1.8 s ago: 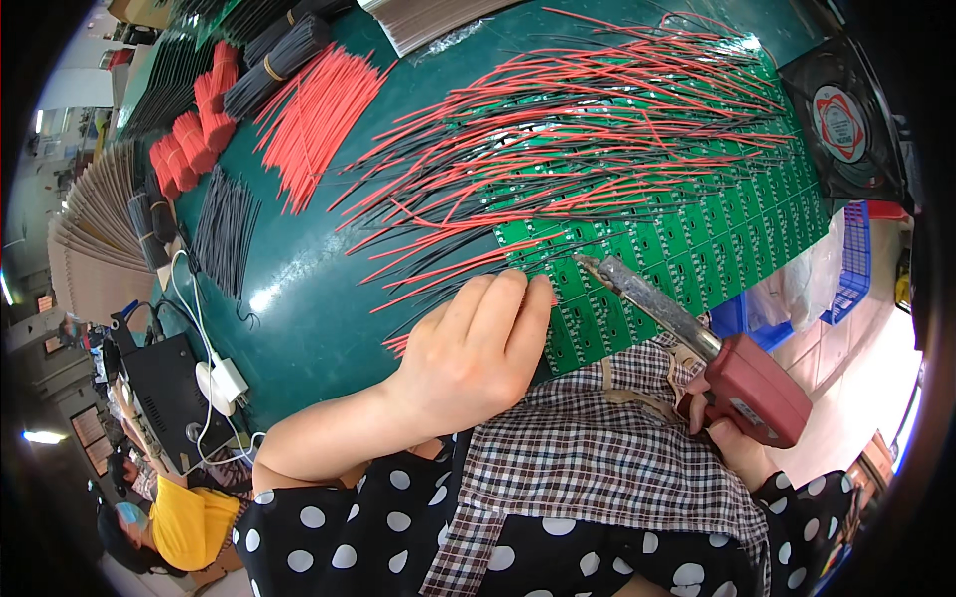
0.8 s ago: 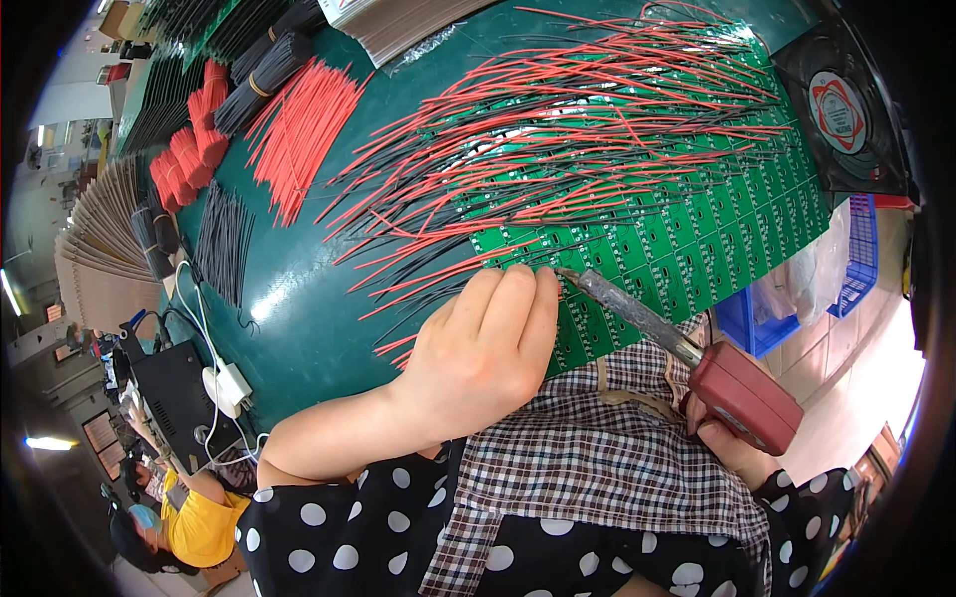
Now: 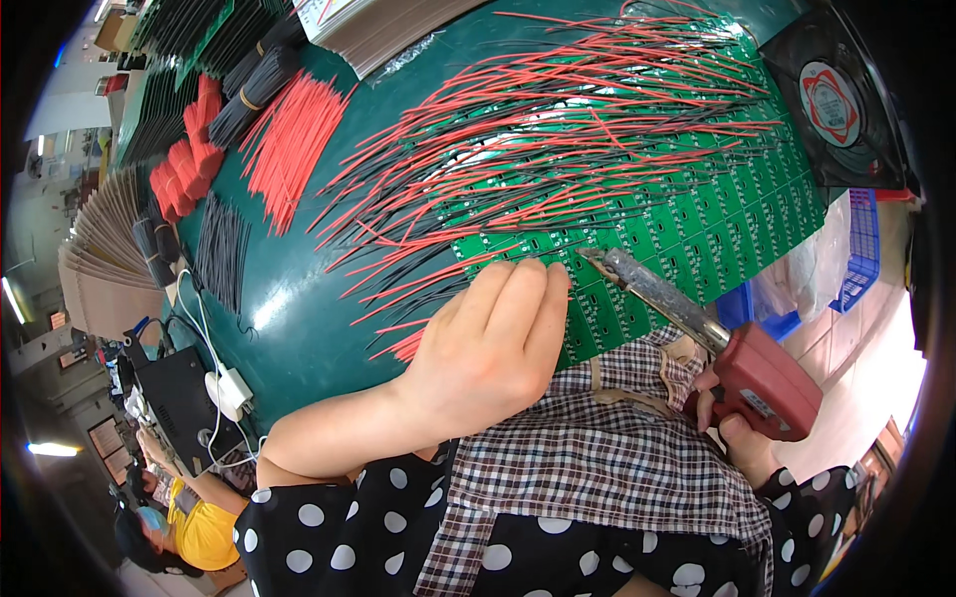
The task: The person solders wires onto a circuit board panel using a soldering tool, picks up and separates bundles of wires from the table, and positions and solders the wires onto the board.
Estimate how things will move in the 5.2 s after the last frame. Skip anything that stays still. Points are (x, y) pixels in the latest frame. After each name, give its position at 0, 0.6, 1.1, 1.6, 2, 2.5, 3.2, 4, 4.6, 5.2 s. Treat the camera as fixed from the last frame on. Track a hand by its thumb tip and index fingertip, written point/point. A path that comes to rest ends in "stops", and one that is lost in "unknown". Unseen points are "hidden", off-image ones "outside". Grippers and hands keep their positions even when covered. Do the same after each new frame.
red soldering gun: (741, 363) (733, 368) (726, 370) (742, 362) (760, 356) (763, 359) (737, 374) (767, 361) (751, 369) (768, 363)
small bunch of red wires: (484, 313) (489, 320) (490, 322) (466, 310) (495, 277) (513, 300) (509, 297) (509, 294) (532, 284) (531, 284)
left hand: (534, 306)/(547, 268) (529, 316)/(553, 267) (528, 316)/(551, 266) (516, 302)/(535, 271) (540, 283)/(572, 246) (554, 294)/(583, 257) (549, 295)/(576, 254) (556, 299)/(580, 253) (581, 277)/(595, 244) (573, 277)/(599, 238)
right hand: (727, 429)/(709, 356) (704, 435)/(700, 357) (687, 429)/(698, 365) (725, 428)/(705, 355) (743, 422)/(728, 348) (748, 427)/(722, 360) (703, 441)/(711, 369) (749, 426)/(720, 374) (720, 432)/(731, 361) (749, 425)/(731, 357)

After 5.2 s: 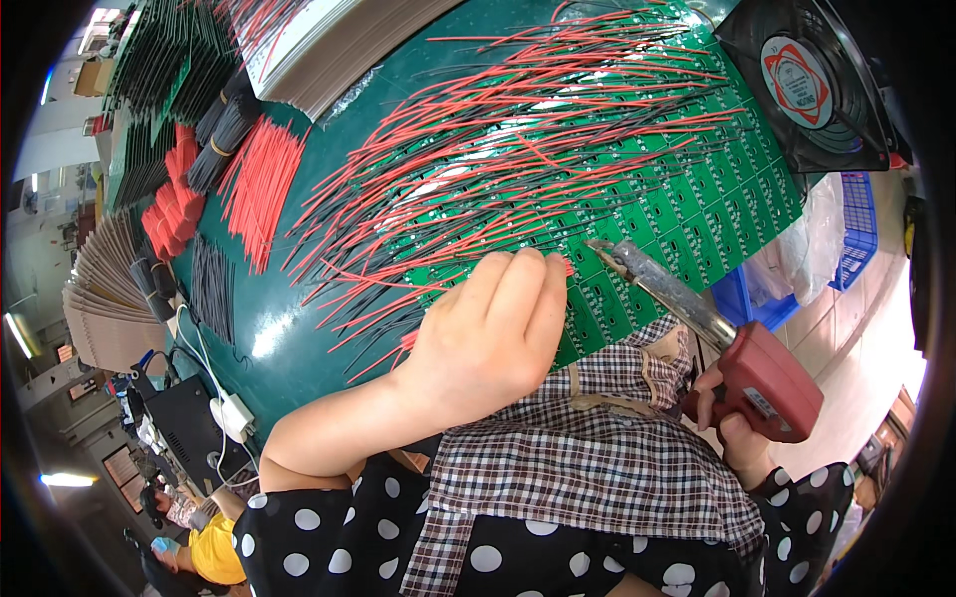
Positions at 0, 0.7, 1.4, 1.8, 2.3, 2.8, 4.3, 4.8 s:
red soldering gun: (747, 360) (753, 357) (761, 360) (772, 349) (761, 355) (765, 358) (782, 348) (789, 345)
small bunch of red wires: (487, 303) (506, 293) (504, 292) (511, 289) (523, 282) (523, 282) (547, 266) (500, 173)
left hand: (530, 292)/(549, 253) (558, 285)/(571, 250) (558, 279)/(569, 249) (557, 287)/(583, 244) (573, 285)/(599, 239) (574, 286)/(599, 240) (597, 263)/(613, 229) (531, 159)/(568, 137)
right hand: (726, 427)/(710, 355) (737, 422)/(723, 350) (733, 428)/(722, 355) (753, 419)/(730, 349) (740, 422)/(737, 350) (739, 424)/(733, 347) (763, 411)/(749, 333) (772, 409)/(760, 332)

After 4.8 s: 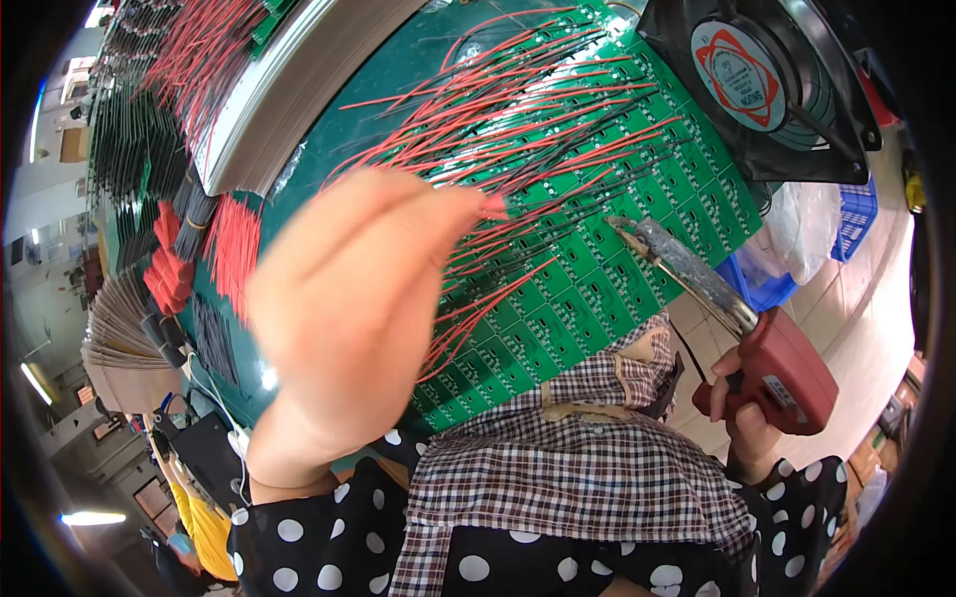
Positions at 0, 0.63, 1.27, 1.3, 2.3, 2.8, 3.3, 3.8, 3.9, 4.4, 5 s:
red soldering gun: (765, 348) (759, 362) (737, 374) (742, 369) (756, 363) (754, 370) (772, 353) (752, 370) (744, 379) (774, 361) (776, 356)
small bunch of red wires: (403, 246) (503, 288) (498, 290) (498, 289) (508, 277) (510, 278) (514, 275) (517, 272) (518, 271) (518, 273) (536, 253)
left hand: (434, 224)/(462, 200) (539, 292)/(570, 247) (539, 290)/(568, 250) (539, 291)/(568, 250) (551, 279)/(586, 237) (556, 286)/(574, 243) (554, 274)/(588, 236) (553, 272)/(597, 229) (567, 277)/(593, 229) (564, 275)/(585, 235) (586, 245)/(617, 220)
right hand: (743, 418)/(736, 333) (741, 431)/(724, 360) (693, 431)/(706, 388) (695, 431)/(708, 386) (735, 432)/(727, 358) (700, 429)/(715, 373) (755, 422)/(737, 346) (707, 432)/(719, 377) (700, 427)/(712, 383) (752, 430)/(740, 347) (758, 422)/(745, 340)

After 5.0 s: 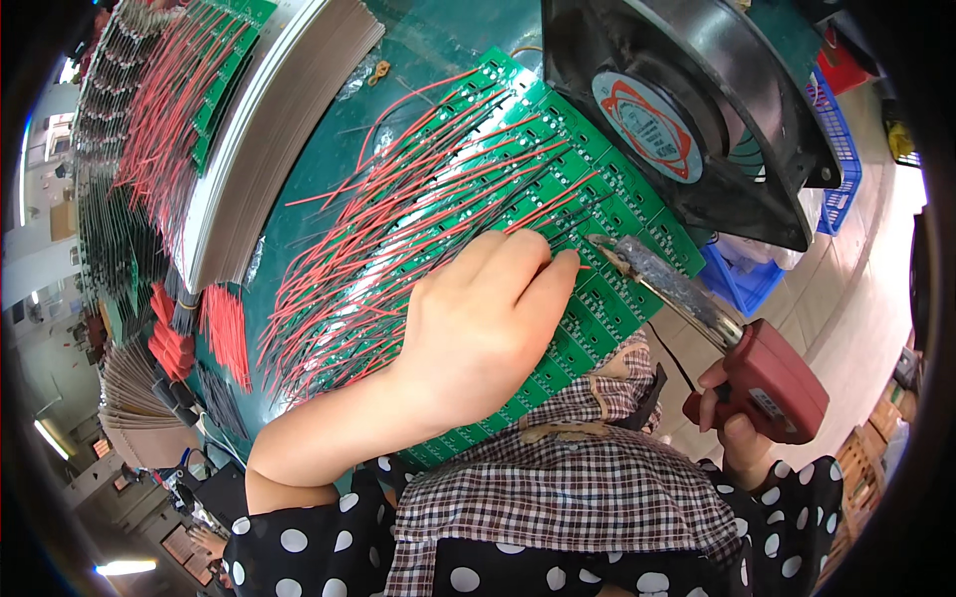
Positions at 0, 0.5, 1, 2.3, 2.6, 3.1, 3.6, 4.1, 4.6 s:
red soldering gun: (751, 358) (737, 373) (754, 363) (753, 365) (769, 360) (781, 346) (787, 312) (786, 288) (780, 321)
small bunch of red wires: (493, 298) (493, 299) (491, 300) (505, 276) hidden hidden hidden hidden hidden
left hand: (541, 284)/(566, 259) (545, 290)/(566, 259) (536, 283)/(567, 254) (557, 265)/(587, 231) (463, 333)/(479, 292) (393, 371)/(395, 341) (408, 408)/(400, 383) (252, 327)/(237, 324) (225, 286)/(229, 281)
right hand: (733, 427)/(721, 343) (675, 437)/(704, 365) (730, 435)/(714, 357) (730, 436)/(719, 355) (738, 430)/(734, 352) (753, 411)/(763, 331) (763, 374)/(767, 309) (768, 348)/(767, 300) (746, 386)/(749, 324)

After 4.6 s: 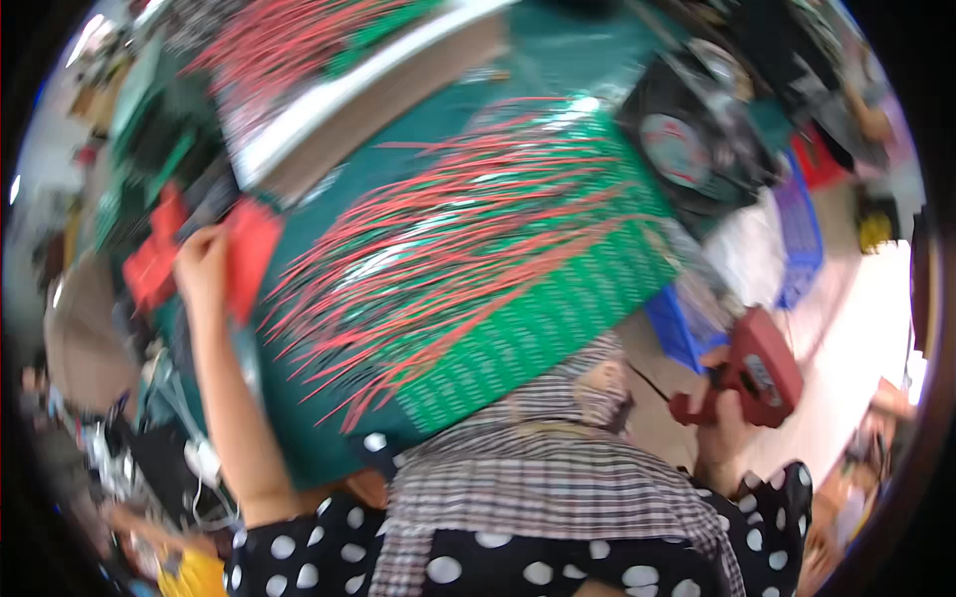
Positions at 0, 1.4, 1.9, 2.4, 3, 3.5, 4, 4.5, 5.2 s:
red soldering gun: (750, 346) (723, 353) (724, 362) (714, 362) (851, 380) (854, 205) (889, 331) hidden (863, 455)
right hand: (721, 397)/(721, 352) (708, 398)/(699, 346) (694, 402)/(689, 363) (689, 403)/(685, 367) (805, 405)/(796, 358) (832, 231)/(848, 208) unknown

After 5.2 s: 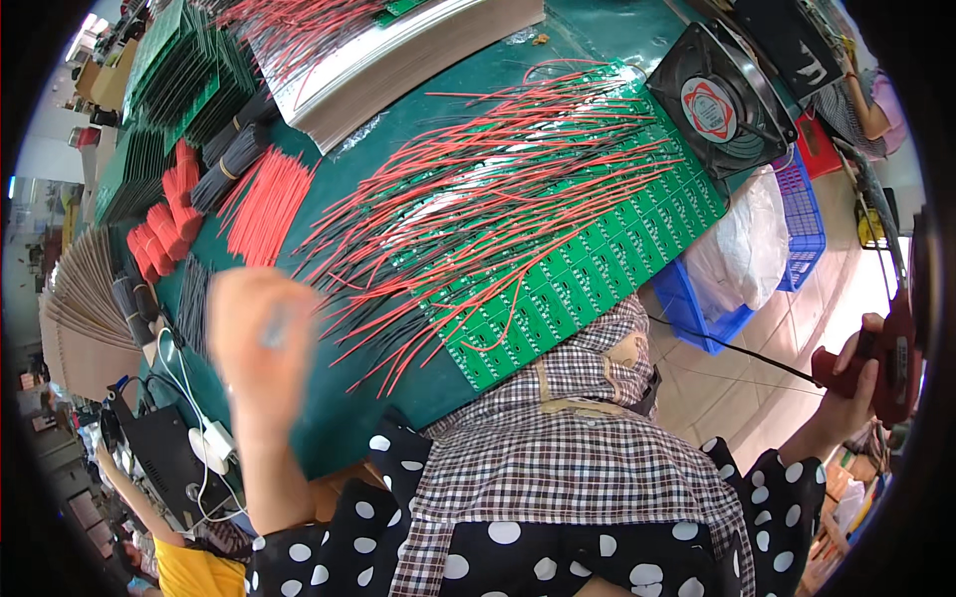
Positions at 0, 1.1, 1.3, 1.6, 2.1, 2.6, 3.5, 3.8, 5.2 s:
red soldering gun: (899, 331) (706, 186) (683, 183) (678, 176) (681, 172) (706, 168) (701, 164) (706, 171) (754, 203)
green circuit board panel with wires: (565, 224) (541, 234) (539, 231) (523, 232) (517, 237) stops
left hand: (310, 310)/(297, 306) (489, 321)/(474, 280) (450, 304)/(452, 286) (370, 277)/(366, 269) (479, 394)/(480, 301) (536, 409)/(550, 313) (365, 301)/(363, 288) (365, 297)/(359, 288) (220, 298)/(201, 288)
right hand: (871, 361)/(887, 314) (736, 235)/(678, 190) (706, 220)/(657, 179) (701, 214)/(652, 175) (700, 213)/(653, 172) (725, 208)/(676, 164) (718, 203)/(679, 160) (721, 205)/(678, 160) (750, 250)/(720, 202)

